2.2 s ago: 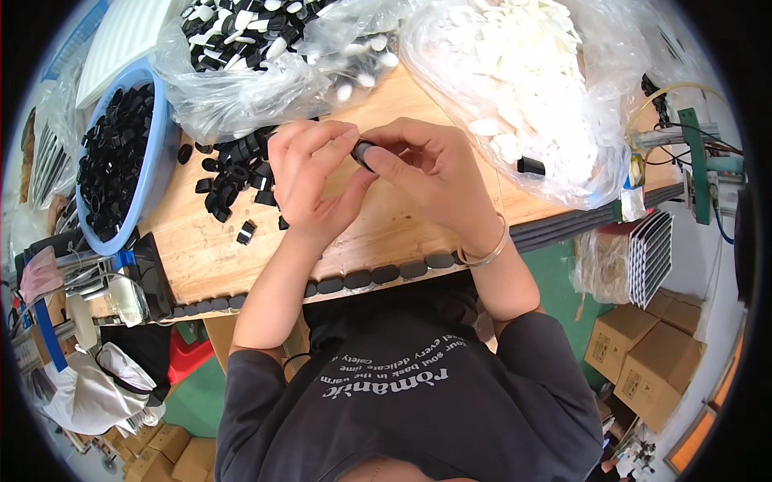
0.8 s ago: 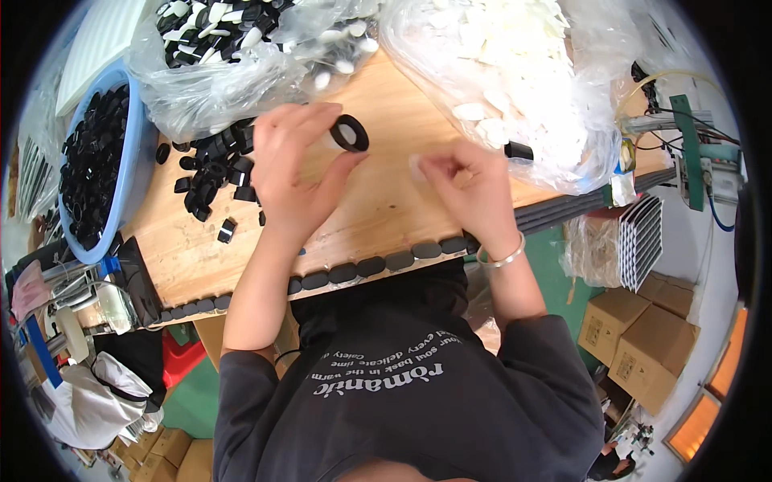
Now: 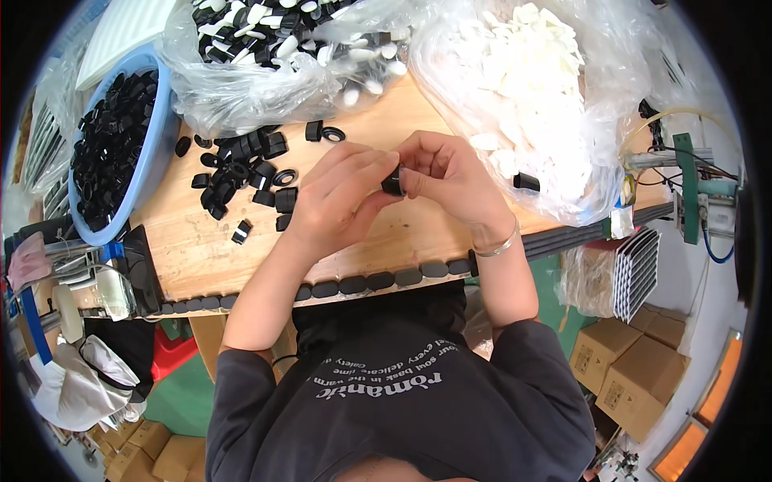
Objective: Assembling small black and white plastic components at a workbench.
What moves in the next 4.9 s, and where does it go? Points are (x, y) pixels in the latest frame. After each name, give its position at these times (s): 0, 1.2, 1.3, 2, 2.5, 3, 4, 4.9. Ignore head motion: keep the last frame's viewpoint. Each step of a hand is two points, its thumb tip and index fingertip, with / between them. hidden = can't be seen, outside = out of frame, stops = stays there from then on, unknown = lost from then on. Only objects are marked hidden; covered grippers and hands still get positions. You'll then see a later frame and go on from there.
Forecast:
black oval plastic sleeve: (393, 181) (385, 41) hidden hidden hidden hidden hidden hidden
black oval plastic sleeve: (334, 134) hidden hidden (364, 145) (370, 141) (367, 144) (387, 131) (385, 129)
flat white tapered piece: hidden hidden hidden (504, 145) (384, 141) (387, 146) (407, 133) (382, 131)
left hand: (387, 191)/(389, 158) (347, 132)/(349, 124) (339, 133)/(339, 118) (360, 155)/(360, 141) (378, 158)/(374, 135) (371, 157)/(371, 135) (375, 148)/(368, 137) (375, 145)/(375, 142)
right hand: (395, 176)/(389, 163) (377, 53)/(379, 42) outside (504, 152)/(504, 142) (395, 142)/(391, 130) (396, 149)/(386, 140) (395, 136)/(379, 122) (389, 140)/(406, 99)

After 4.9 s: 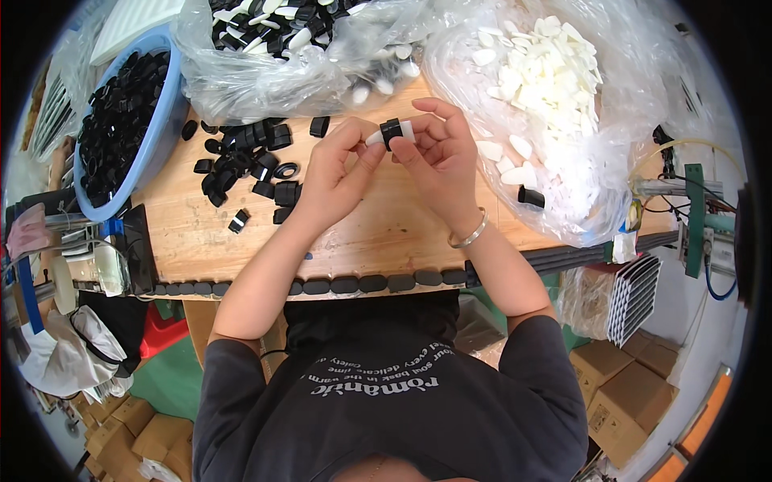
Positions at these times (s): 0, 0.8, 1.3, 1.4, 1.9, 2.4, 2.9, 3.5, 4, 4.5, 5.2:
black oval plastic sleeve: (391, 133) (399, 131) (387, 146) (387, 146) (382, 145) (390, 145) (388, 147) (392, 136) (349, 128) (377, 149) (384, 158)
flat white tapered piece: (388, 134) (388, 138) (389, 146) (388, 146) (386, 146) (372, 151) (388, 146) (393, 135) (351, 128) (377, 149) hidden
left hand: (380, 147)/(380, 144) (377, 146)/(380, 139) (369, 154)/(371, 143) (369, 153)/(372, 140) (372, 151)/(372, 138) (371, 154)/(373, 144) (371, 154)/(380, 140) (379, 156)/(385, 121) (355, 147)/(342, 110) (372, 171)/(371, 125) (388, 168)/(372, 142)
right hand: (394, 143)/(415, 104) (393, 145)/(418, 106) (383, 159)/(402, 134) (384, 159)/(399, 141) (390, 155)/(396, 143) (391, 163)/(393, 148) (389, 160)/(392, 147) (388, 154)/(401, 145) (428, 162)/(433, 140) (550, 185)/(549, 177) (419, 165)/(433, 157)

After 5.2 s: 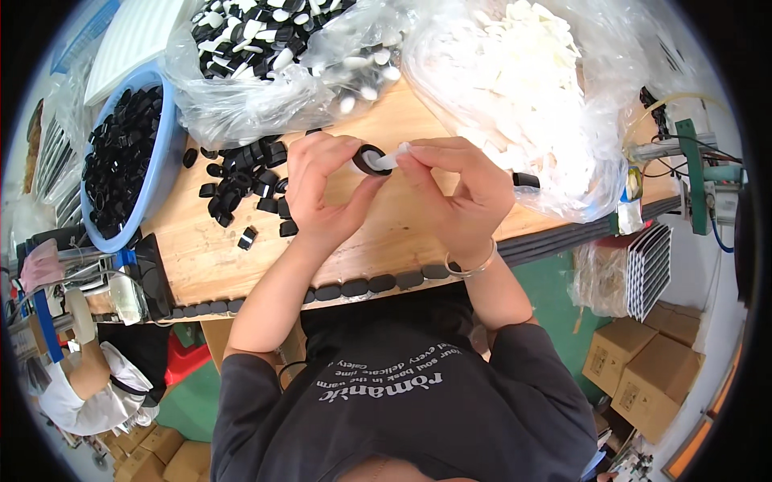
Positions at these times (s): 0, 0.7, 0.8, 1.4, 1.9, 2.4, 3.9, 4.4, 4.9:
black oval plastic sleeve: (373, 160) (368, 163) (367, 163) (366, 163) (368, 165) (373, 152) (372, 151) (362, 140) (359, 144)
flat white tapered piece: hidden hidden hidden hidden hidden hidden (371, 151) (360, 140) hidden
small white insert: (390, 158) (377, 161) (374, 161) (366, 161) hidden hidden hidden hidden hidden
small white insert: hidden hidden hidden hidden hidden hidden hidden (406, 106) (363, 142)
left hand: (379, 170)/(359, 146) (376, 175)/(357, 150) (376, 174)/(357, 149) (371, 172)/(356, 145) (366, 172)/(358, 150) (377, 169)/(368, 135) (375, 169)/(368, 128) (367, 158)/(357, 121) (362, 161)/(353, 124)
right hand: (406, 161)/(416, 151) (389, 167)/(394, 160) (385, 171)/(390, 162) (372, 169)/(364, 153) (363, 164)/(359, 157) (368, 154)/(363, 146) (460, 73)/(470, 75) (415, 96)/(413, 98) (369, 135)/(370, 134)

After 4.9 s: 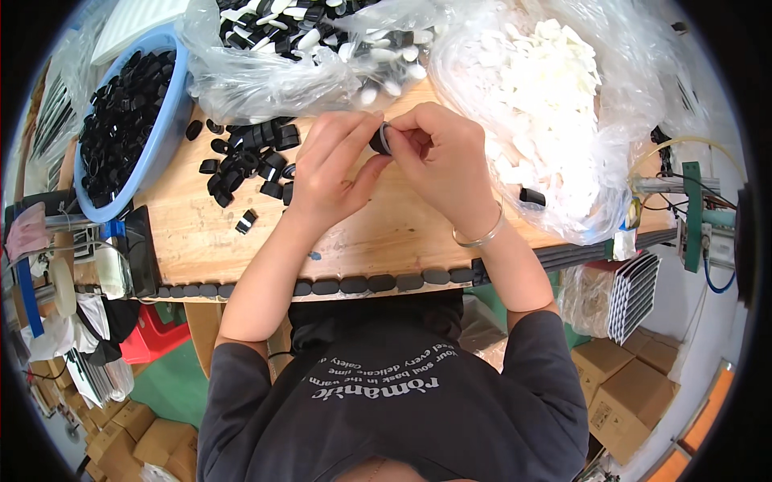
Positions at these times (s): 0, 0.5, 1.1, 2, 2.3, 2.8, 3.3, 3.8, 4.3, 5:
black oval plastic sleeve: (381, 139) (392, 155) (417, 134) hidden hidden hidden hidden hidden hidden hidden
black oval plastic sleeve: hidden hidden hidden hidden hidden (360, 136) (364, 139) (385, 120) (380, 128) (379, 132)
flat white tapered piece: hidden hidden hidden hidden (486, 147) (404, 121) (382, 143) (409, 119) (402, 130) (402, 137)
left hand: (380, 156)/(381, 117) (389, 169)/(396, 125) (368, 133)/(372, 136) (316, 142)/(315, 126) (348, 149)/(347, 120) (361, 149)/(366, 125) (372, 152)/(368, 110) (368, 137)/(364, 118) (365, 138)/(364, 129) (376, 145)/(363, 119)
right hand: (393, 131)/(394, 130) (388, 149)/(382, 150) (415, 136)/(403, 133) (536, 110)/(537, 99) (494, 152)/(501, 144) (425, 118)/(421, 111) (391, 148)/(379, 138) (394, 131)/(381, 123) (387, 139)/(371, 127) (391, 148)/(387, 130)

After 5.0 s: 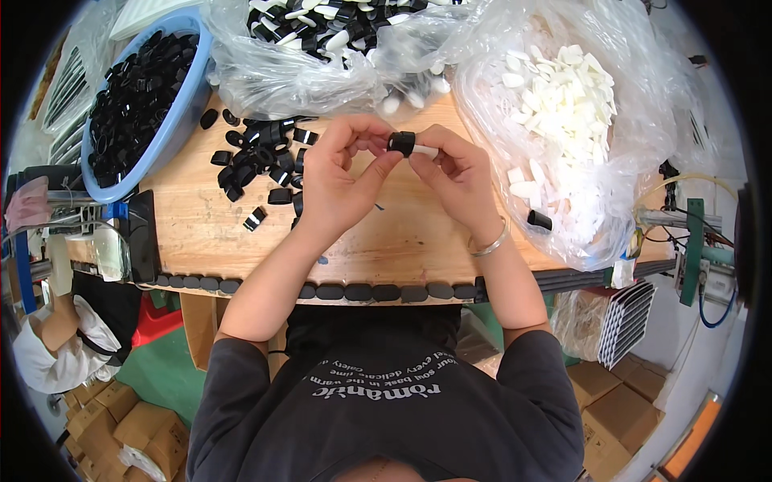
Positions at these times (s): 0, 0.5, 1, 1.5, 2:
black oval plastic sleeve: (402, 143) (404, 143) (419, 133) (415, 134) (407, 149)
flat white tapered piece: (423, 151) (425, 151) (422, 134) (419, 138) (416, 150)
left hand: (397, 156)/(387, 129) (387, 151)/(387, 142) (388, 143)/(389, 141) (394, 151)/(394, 152) (392, 157)/(395, 149)
right hand: (411, 160)/(409, 143) (405, 159)/(399, 138) (415, 140)/(447, 108) (409, 153)/(443, 119) (405, 165)/(433, 133)

